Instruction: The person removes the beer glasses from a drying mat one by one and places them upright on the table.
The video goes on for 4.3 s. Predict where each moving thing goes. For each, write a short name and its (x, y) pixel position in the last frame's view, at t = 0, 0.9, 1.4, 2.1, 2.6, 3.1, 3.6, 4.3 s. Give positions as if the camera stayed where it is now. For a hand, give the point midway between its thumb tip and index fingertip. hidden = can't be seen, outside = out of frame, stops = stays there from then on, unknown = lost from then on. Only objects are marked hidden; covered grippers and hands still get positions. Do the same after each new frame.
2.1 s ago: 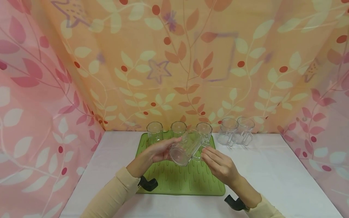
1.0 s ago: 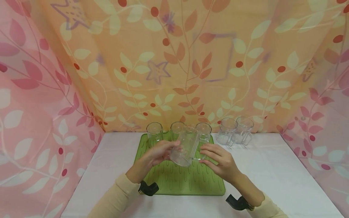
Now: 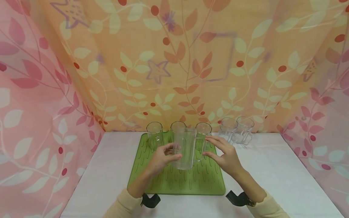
clear glass beer mug: (185, 149) (186, 156) (186, 157) (187, 159) (187, 159) (188, 159) (192, 154) (208, 134)
left hand: (180, 151) (180, 157) (180, 160) (180, 162) (180, 162) (181, 162) (180, 162) (167, 163)
right hand: (203, 148) (205, 147) (204, 150) (203, 155) (203, 155) (205, 154) (210, 151) (228, 135)

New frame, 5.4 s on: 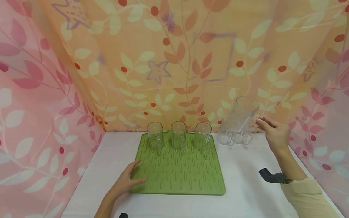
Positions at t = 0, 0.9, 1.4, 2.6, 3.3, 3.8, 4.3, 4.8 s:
clear glass beer mug: (242, 116) (267, 112) (275, 115) (264, 131) (259, 131) stops
left hand: (141, 169) (137, 176) (136, 179) stops
right hand: (258, 117) (283, 117) (290, 120) (278, 134) (272, 136) (271, 137) (271, 140) (251, 145)

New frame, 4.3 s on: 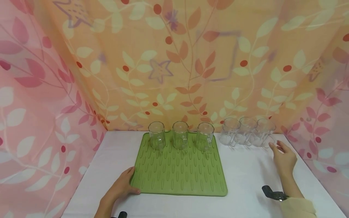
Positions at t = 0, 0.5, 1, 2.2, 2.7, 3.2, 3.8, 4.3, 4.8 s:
clear glass beer mug: (204, 137) (204, 137) (204, 137) (204, 136) (205, 137) (204, 139) (204, 139) (202, 140) (197, 143)
right hand: (275, 142) (254, 146) (223, 145) (207, 145) (209, 145) (213, 147) (214, 147) (213, 148) (208, 151)

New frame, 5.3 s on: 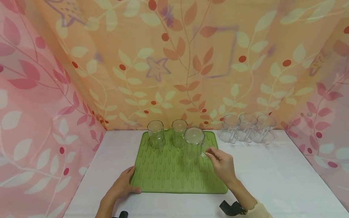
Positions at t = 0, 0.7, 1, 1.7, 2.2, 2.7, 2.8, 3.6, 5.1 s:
clear glass beer mug: (194, 144) (193, 144) (193, 144) (192, 144) (192, 144) (192, 146) (192, 146) (189, 151) (187, 156)
right hand: (206, 154) (206, 155) (207, 155) (204, 155) (204, 156) (203, 158) (202, 159) (198, 165) (196, 168)

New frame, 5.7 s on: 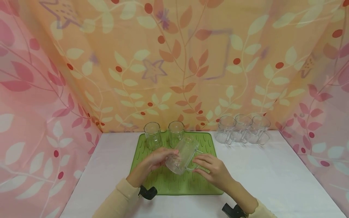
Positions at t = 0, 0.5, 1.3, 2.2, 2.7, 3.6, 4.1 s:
clear glass beer mug: (182, 156) (182, 154) (181, 159) (183, 162) (183, 162) stops
left hand: (178, 156) (177, 155) (176, 158) (177, 164) stops
right hand: (191, 168) (198, 159) (202, 152) (199, 156) (199, 156) (199, 159) (200, 159)

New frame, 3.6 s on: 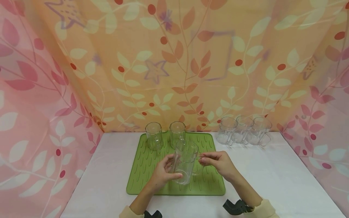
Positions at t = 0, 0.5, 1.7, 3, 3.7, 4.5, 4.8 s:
clear glass beer mug: (185, 163) (187, 163) (199, 155) (227, 147) (236, 150) (241, 150) (241, 149)
left hand: (179, 167) (180, 165) (174, 164) (153, 169) (142, 173) (133, 178) (132, 181)
right hand: (200, 159) (201, 160) (215, 155) (241, 154) (250, 156) (255, 158) (255, 158)

